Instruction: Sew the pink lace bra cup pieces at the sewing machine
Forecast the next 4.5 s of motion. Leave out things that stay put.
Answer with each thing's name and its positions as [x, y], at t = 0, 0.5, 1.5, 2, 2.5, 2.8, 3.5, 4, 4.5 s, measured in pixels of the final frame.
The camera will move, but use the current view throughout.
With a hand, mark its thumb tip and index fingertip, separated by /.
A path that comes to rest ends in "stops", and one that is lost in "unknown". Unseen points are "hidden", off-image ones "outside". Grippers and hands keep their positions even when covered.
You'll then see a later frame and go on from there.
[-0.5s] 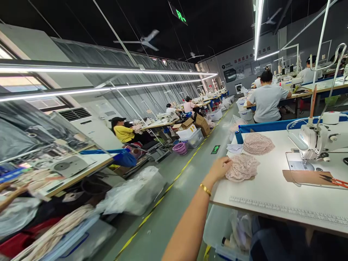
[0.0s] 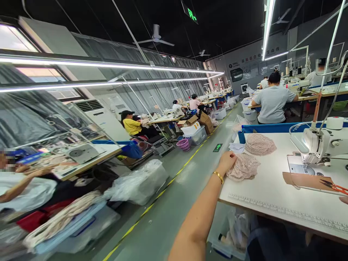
pink lace bra cup piece: [242, 166] [276, 176] [312, 192] [313, 192] [313, 192] [312, 192] [312, 196] [314, 197] [315, 196]
left hand: [238, 155]/[236, 155] [271, 176]/[267, 172] [304, 174]/[300, 176] [301, 177]/[305, 177] [305, 181]/[305, 181] [304, 179]/[307, 178] [302, 177]/[297, 174] [303, 176]/[301, 180] [306, 178]/[301, 180]

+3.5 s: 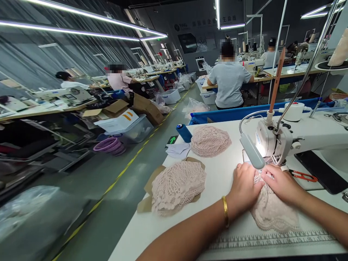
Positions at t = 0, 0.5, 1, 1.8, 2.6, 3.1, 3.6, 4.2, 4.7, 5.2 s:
pink lace bra cup piece: [270, 203] [273, 204] [274, 203] [274, 200] [274, 199] [266, 183] [268, 175] [266, 175] [266, 183] [266, 183]
left hand: [261, 183]/[256, 182] [261, 182]/[260, 188] [264, 185]/[260, 187] [266, 184]/[262, 183] [265, 185]/[261, 183] [257, 195]/[259, 196] [256, 180]/[260, 182] [269, 186]/[262, 186] [266, 191]/[266, 194] [265, 193]/[266, 194]
right hand: [263, 174]/[266, 180] [267, 174]/[263, 176] [270, 175]/[265, 179] [272, 172]/[266, 176] [272, 172]/[267, 178] unknown

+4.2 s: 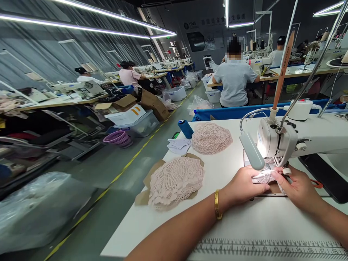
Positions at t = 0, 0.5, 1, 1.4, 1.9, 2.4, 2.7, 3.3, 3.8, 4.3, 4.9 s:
pink lace bra cup piece: [266, 177] [266, 186] [266, 185] [267, 182] [267, 180] [268, 176] [268, 177] [267, 183] [266, 179] [266, 178] [268, 173]
left hand: [269, 189]/[262, 189] [265, 194]/[266, 198] [264, 196]/[266, 198] [264, 190]/[266, 192] [262, 183]/[263, 186] [267, 188]/[262, 187] [267, 186]/[262, 193] [261, 194]/[262, 198] [259, 183]/[261, 186] stops
right hand: [275, 174]/[272, 175] [271, 194]/[277, 201] [273, 193]/[279, 200] [274, 187]/[279, 195] [273, 186]/[268, 181] [270, 176]/[270, 183] [271, 180]/[272, 188] [274, 192]/[278, 201] [274, 183]/[275, 190] [273, 184]/[270, 187] [274, 185]/[268, 186]

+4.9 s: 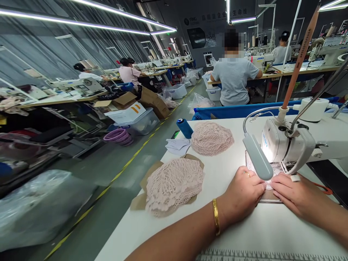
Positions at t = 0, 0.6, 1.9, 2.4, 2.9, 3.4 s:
pink lace bra cup piece: [272, 177] [273, 171] [271, 201] stops
left hand: [261, 189]/[265, 191] [261, 182]/[262, 186] [257, 189]/[257, 194] [265, 196]/[263, 191] [265, 195]/[263, 191] [262, 195]/[260, 192]
right hand: [279, 190]/[272, 191] [278, 184]/[272, 184] [285, 184]/[277, 187] [281, 188]/[273, 195] [279, 188]/[267, 189] [276, 187]/[274, 193]

